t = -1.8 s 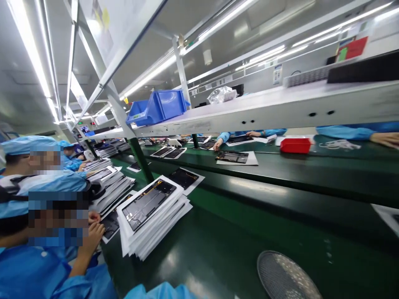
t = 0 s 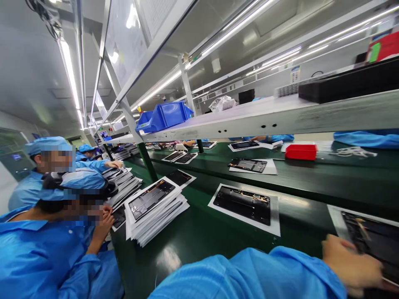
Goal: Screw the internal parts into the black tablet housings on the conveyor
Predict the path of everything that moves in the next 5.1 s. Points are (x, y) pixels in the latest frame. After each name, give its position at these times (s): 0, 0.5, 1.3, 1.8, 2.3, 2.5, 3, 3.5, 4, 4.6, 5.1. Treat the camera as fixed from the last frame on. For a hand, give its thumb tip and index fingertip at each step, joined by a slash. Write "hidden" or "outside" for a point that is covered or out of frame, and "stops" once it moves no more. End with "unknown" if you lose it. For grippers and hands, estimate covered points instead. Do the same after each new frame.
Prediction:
white electric screwdriver: hidden hidden outside (296, 262) (290, 260) (289, 261) outside outside (297, 298) outside outside
black tablet housing on white sheet: hidden (368, 265) outside outside stops

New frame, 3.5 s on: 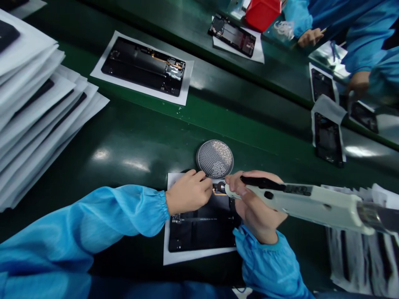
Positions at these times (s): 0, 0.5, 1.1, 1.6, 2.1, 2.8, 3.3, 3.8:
white electric screwdriver: (302, 203) (292, 197) (291, 196) (291, 200) (326, 198) (290, 162) stops
right hand: (240, 187)/(248, 177) (235, 185)/(242, 176) (234, 185)/(241, 175) (232, 186)/(239, 179) (255, 179)/(269, 167) (238, 155)/(246, 148) stops

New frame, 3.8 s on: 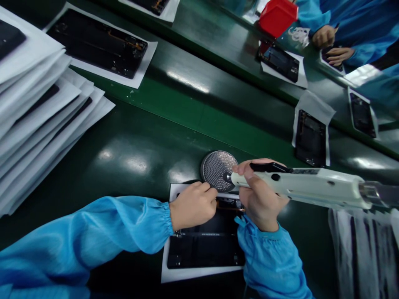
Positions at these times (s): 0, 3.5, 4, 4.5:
black tablet housing on white sheet: (206, 233) hidden (284, 230) (251, 72)
left hand: (214, 199)/(207, 204) (165, 174)/(169, 160) (209, 139)/(212, 129) (232, 105)/(233, 96)

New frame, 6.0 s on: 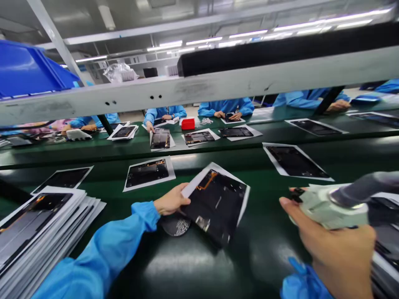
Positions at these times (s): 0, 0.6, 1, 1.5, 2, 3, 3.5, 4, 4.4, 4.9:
white electric screwdriver: (270, 193) (299, 202) (302, 204) (291, 201) (268, 187) (196, 201) (197, 201) (199, 202) (197, 204) (202, 224)
black tablet housing on white sheet: (215, 203) outside (216, 273) (216, 272) outside outside stops
left hand: (195, 202)/(193, 187) (154, 283)/(147, 269) (181, 255)/(173, 251) (170, 253)/(170, 262) (157, 270)/(164, 254) (171, 257)/(175, 261) (171, 256)/(172, 263) (170, 259)/(168, 265) (173, 257)/(175, 262) (185, 252)/(185, 258)

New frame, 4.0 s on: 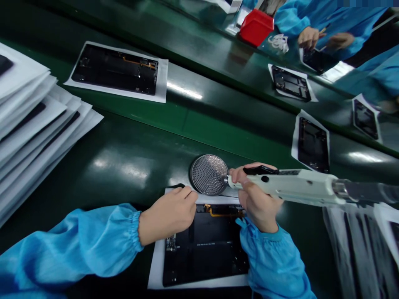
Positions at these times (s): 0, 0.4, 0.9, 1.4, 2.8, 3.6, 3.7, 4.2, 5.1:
white electric screwdriver: (293, 185) (330, 206) (310, 231) (307, 231) (285, 237) (293, 184) (288, 184) (291, 185) (285, 232)
left hand: (189, 206)/(185, 210) (193, 206)/(192, 209) (205, 204)/(201, 205) (208, 207)/(202, 207) (207, 221)/(204, 213) (208, 230)/(209, 209) (208, 230)/(209, 209) (208, 229)/(208, 209) (207, 222)/(204, 214)
right hand: (241, 176)/(251, 168) (258, 187)/(269, 174) (239, 207)/(249, 190) (237, 206)/(245, 196) (227, 211)/(233, 206) (239, 171)/(249, 165) (238, 170)/(247, 164) (243, 172)/(252, 166) (227, 210)/(233, 200)

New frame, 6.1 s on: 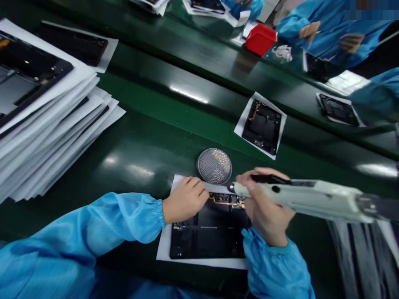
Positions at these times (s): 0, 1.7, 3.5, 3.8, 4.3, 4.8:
white electric screwdriver: (305, 198) (365, 190) hidden (295, 173) (280, 167) (278, 167)
black tablet housing on white sheet: (262, 127) (243, 117) (218, 236) (209, 231) stops
left hand: (202, 195)/(201, 196) (217, 128)/(217, 121) (186, 198)/(193, 192) (197, 195)/(195, 196) (201, 198)/(198, 200) (201, 197)/(198, 200)
right hand: (246, 181)/(257, 172) (340, 173)/(334, 168) unknown

